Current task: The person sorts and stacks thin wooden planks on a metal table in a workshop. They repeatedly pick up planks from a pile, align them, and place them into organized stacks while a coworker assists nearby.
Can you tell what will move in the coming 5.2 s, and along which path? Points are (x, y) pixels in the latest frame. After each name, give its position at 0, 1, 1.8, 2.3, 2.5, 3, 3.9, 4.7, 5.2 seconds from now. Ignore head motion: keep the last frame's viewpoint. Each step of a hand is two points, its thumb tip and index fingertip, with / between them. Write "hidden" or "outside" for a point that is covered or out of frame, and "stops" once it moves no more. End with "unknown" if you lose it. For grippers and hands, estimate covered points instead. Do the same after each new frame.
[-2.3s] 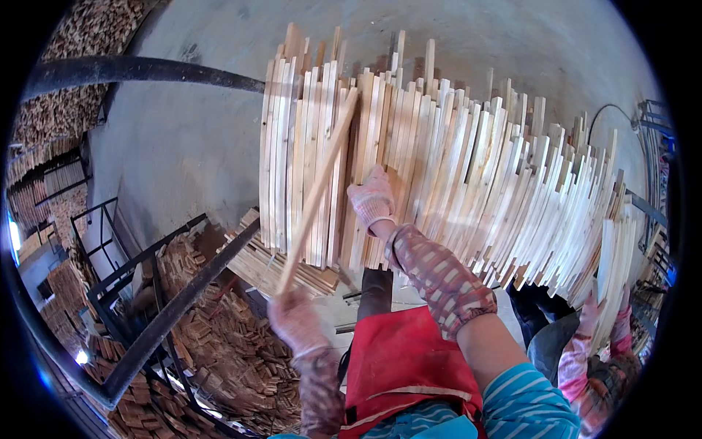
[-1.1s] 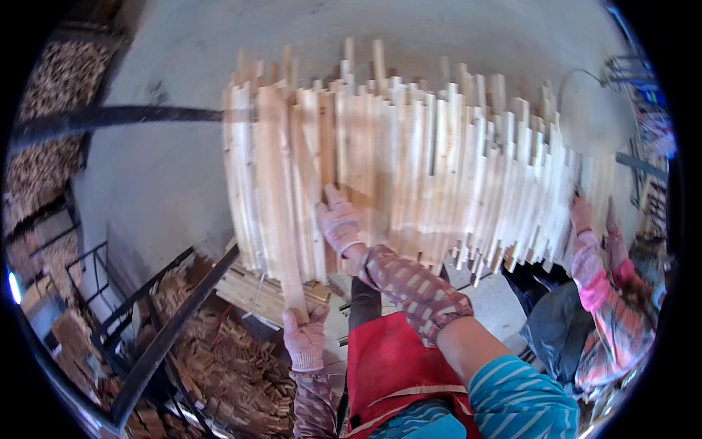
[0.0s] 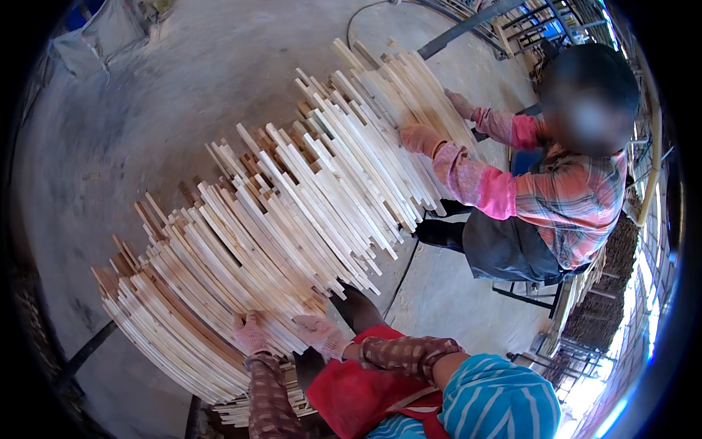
wide pale wooden plank: hidden hidden hidden hidden hidden hidden (427, 109) (451, 102) (428, 107)
left hand: (250, 312)/(249, 315) (271, 357)/(270, 363) (317, 355)/(315, 359) (378, 328)/(377, 331) (373, 325)/(373, 326) (351, 282)/(342, 279) (452, 123)/(431, 128) (476, 134)/(459, 132) (447, 144)/(444, 153)
right hand: (299, 328)/(295, 319) (346, 338)/(341, 331) (426, 331)/(425, 331) (450, 320)/(448, 319) (451, 288)/(446, 289) (459, 166)/(457, 167) (475, 150)/(480, 153) (446, 153)/(444, 145) (446, 150)/(444, 150)

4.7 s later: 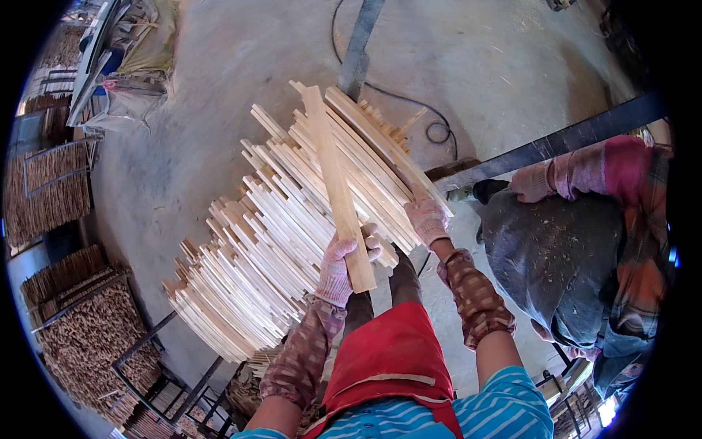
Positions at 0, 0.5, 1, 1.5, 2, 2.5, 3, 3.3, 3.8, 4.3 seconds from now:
wide pale wooden plank: (338, 187) (331, 182) (330, 192) (229, 297) (225, 315) (220, 313) (212, 309) hidden hidden hidden
large bundle of thin planks: (367, 170) (367, 170) (367, 170) (367, 170) (367, 170) (367, 170) (367, 170) (365, 165) (365, 174) (352, 181)
left hand: (354, 239)/(360, 219) (336, 239)/(353, 237) (334, 231)/(338, 229) (260, 327)/(261, 322) (249, 339)/(238, 347) (253, 335)/(235, 335) (243, 336)/(225, 331) (313, 264)/(287, 248) (353, 204)/(332, 207) (344, 208)/(325, 212)
right hand: (407, 205)/(415, 188) (408, 200)/(413, 195) (415, 199)/(416, 193) (429, 197)/(433, 184) (459, 253)/(464, 241) (417, 268)/(422, 257) (418, 194)/(430, 169) (408, 165)/(426, 152) (395, 174)/(403, 155) (387, 190)/(395, 160)

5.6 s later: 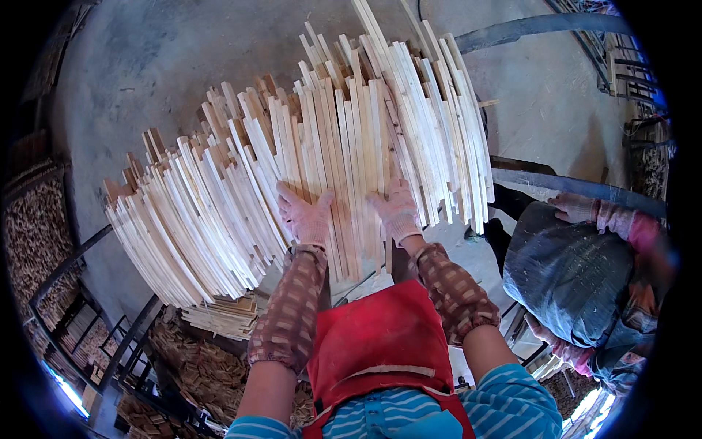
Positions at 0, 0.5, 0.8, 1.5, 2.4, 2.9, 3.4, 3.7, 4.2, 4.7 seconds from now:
pair of pale wooden planks: hidden hidden (388, 184) (410, 203) (337, 248) (279, 242) (195, 233) (184, 228) (178, 211) hidden
left hand: (332, 195)/(277, 186) (328, 148)/(299, 119) (318, 111)/(310, 84) (330, 256)/(316, 249) (373, 352)/(367, 334) (204, 277)/(181, 272) (191, 249)/(170, 237) (171, 254)/(158, 249) (180, 248)/(158, 239) (214, 239)/(190, 219)
right hand: (371, 196)/(395, 170) (388, 204)/(391, 194) (396, 208)/(393, 204) (404, 229)/(403, 216) (345, 304)/(358, 266) (291, 297)/(286, 276) (197, 272)/(198, 247) (186, 267)/(188, 256) (246, 249)/(251, 230) (389, 208)/(401, 201)

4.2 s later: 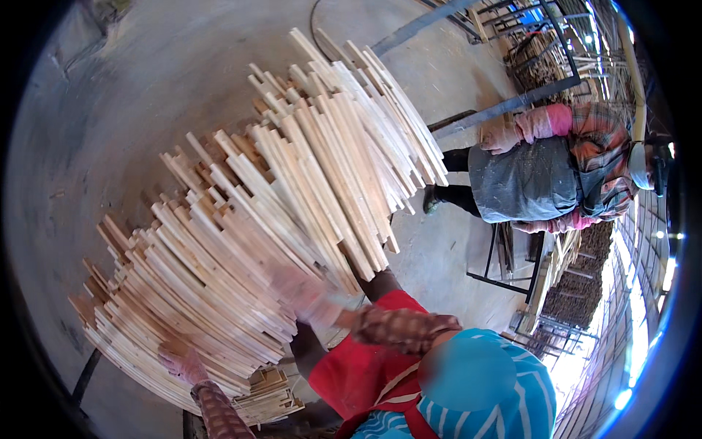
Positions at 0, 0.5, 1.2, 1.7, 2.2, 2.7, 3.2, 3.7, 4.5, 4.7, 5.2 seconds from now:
pinkish wooden planks: (356, 170) (350, 153) (323, 186) (180, 326) (175, 336) (186, 337) hidden hidden hidden hidden hidden
yellowish wooden plank: hidden hidden hidden hidden hidden hidden hidden hidden hidden (305, 200) (300, 217)
left hand: (186, 348)/(157, 348) (230, 308)/(195, 296) (349, 213)/(339, 202) (207, 333)/(196, 334) (202, 344)/(173, 355) (197, 368)/(176, 375) (327, 236)/(293, 229) (324, 230)/(290, 229) (330, 226)/(289, 222) (347, 252)/(310, 249) (345, 279)/(323, 256)
right hand: (278, 291)/(272, 270) (373, 199)/(377, 191) (359, 244)/(357, 240) (331, 277)/(325, 275) (322, 288)/(319, 287) (339, 279)/(334, 275) (360, 206)/(372, 188) (360, 210)/(365, 191) (361, 199)/(361, 177) (373, 217)/(377, 197) (335, 272)/(338, 238)

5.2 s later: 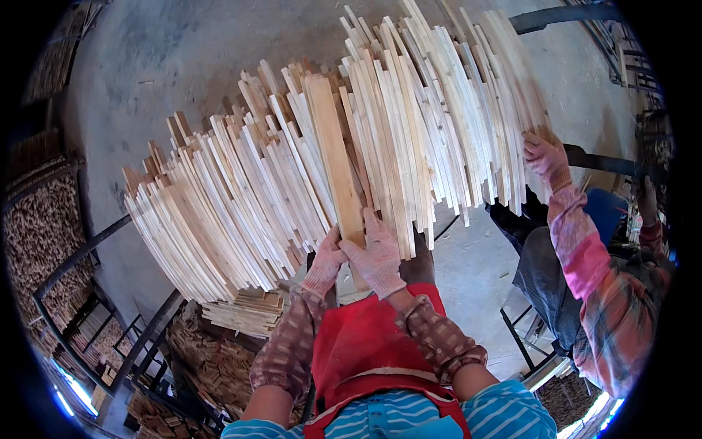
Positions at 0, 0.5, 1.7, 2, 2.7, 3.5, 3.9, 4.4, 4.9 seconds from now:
yellowish wooden plank: (336, 176) (339, 181) (293, 186) (198, 241) (196, 221) (199, 230) (199, 230) (199, 230) hidden
wide whitish wooden plank: (342, 176) (381, 171) (298, 184) (192, 239) (184, 222) (191, 235) (191, 235) (191, 235) hidden
broad cream wooden plank: hidden hidden hidden hidden (427, 147) (418, 140) (414, 144) (388, 154) hidden
reddish wooden plank: hidden hidden hidden hidden (371, 171) (339, 167) (329, 176) (297, 174) (206, 222)
small bunch of planks: hidden hidden hidden hidden hidden hidden (349, 159) (318, 162) (325, 151)
left hand: (353, 255)/(351, 222) (354, 245)/(353, 226) (322, 221)/(325, 204) (207, 243)/(199, 241) (211, 240)/(185, 235) (346, 190)/(333, 174) (332, 200)/(325, 179) (312, 200)/(304, 191) (215, 232)/(204, 224)
right hand: (345, 243)/(368, 212) (403, 230)/(384, 212) (343, 260)/(340, 245) (408, 206)/(425, 188) (430, 187)/(439, 176) (436, 188)/(432, 179) (428, 212)/(432, 201) (324, 218)/(346, 191) (321, 207)/(345, 171)

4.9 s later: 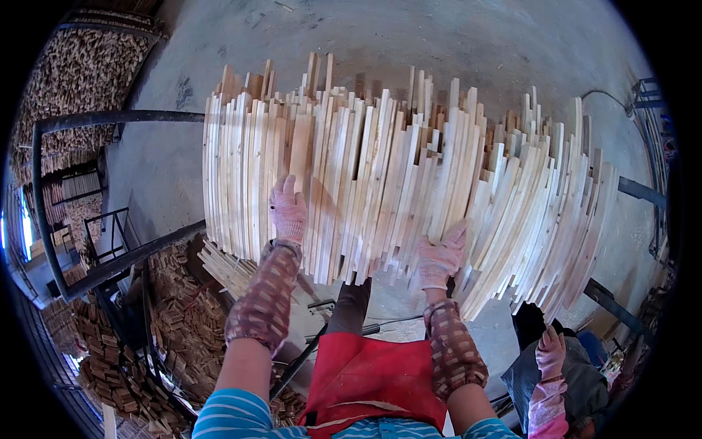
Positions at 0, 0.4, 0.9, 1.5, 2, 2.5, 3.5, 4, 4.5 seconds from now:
large bundle of thin planks: (502, 236) (502, 236) (502, 236) (502, 236) (502, 236) (502, 236) (492, 227) (493, 223) (495, 216)
reddish wooden plank: (298, 176) (295, 170) (284, 160) hidden hidden hidden hidden hidden hidden
small bunch of planks: (457, 192) (411, 192) (310, 177) (304, 172) (305, 165) (307, 167) (294, 172) hidden hidden
left hand: (302, 193)/(294, 177) (301, 192)/(304, 173) (287, 200)/(295, 185) (284, 181)/(285, 159) (317, 182)/(299, 151) (305, 185)/(299, 156) (285, 201)/(292, 175) (405, 244)/(412, 209) (497, 261)/(476, 222)
right hand: (424, 237)/(466, 221) (381, 254)/(423, 229) (289, 210)/(327, 188) (285, 217)/(308, 190) (289, 228)/(300, 208) (315, 249)/(318, 238) (450, 310)/(472, 302) (453, 307)/(464, 300) (443, 305)/(451, 297)

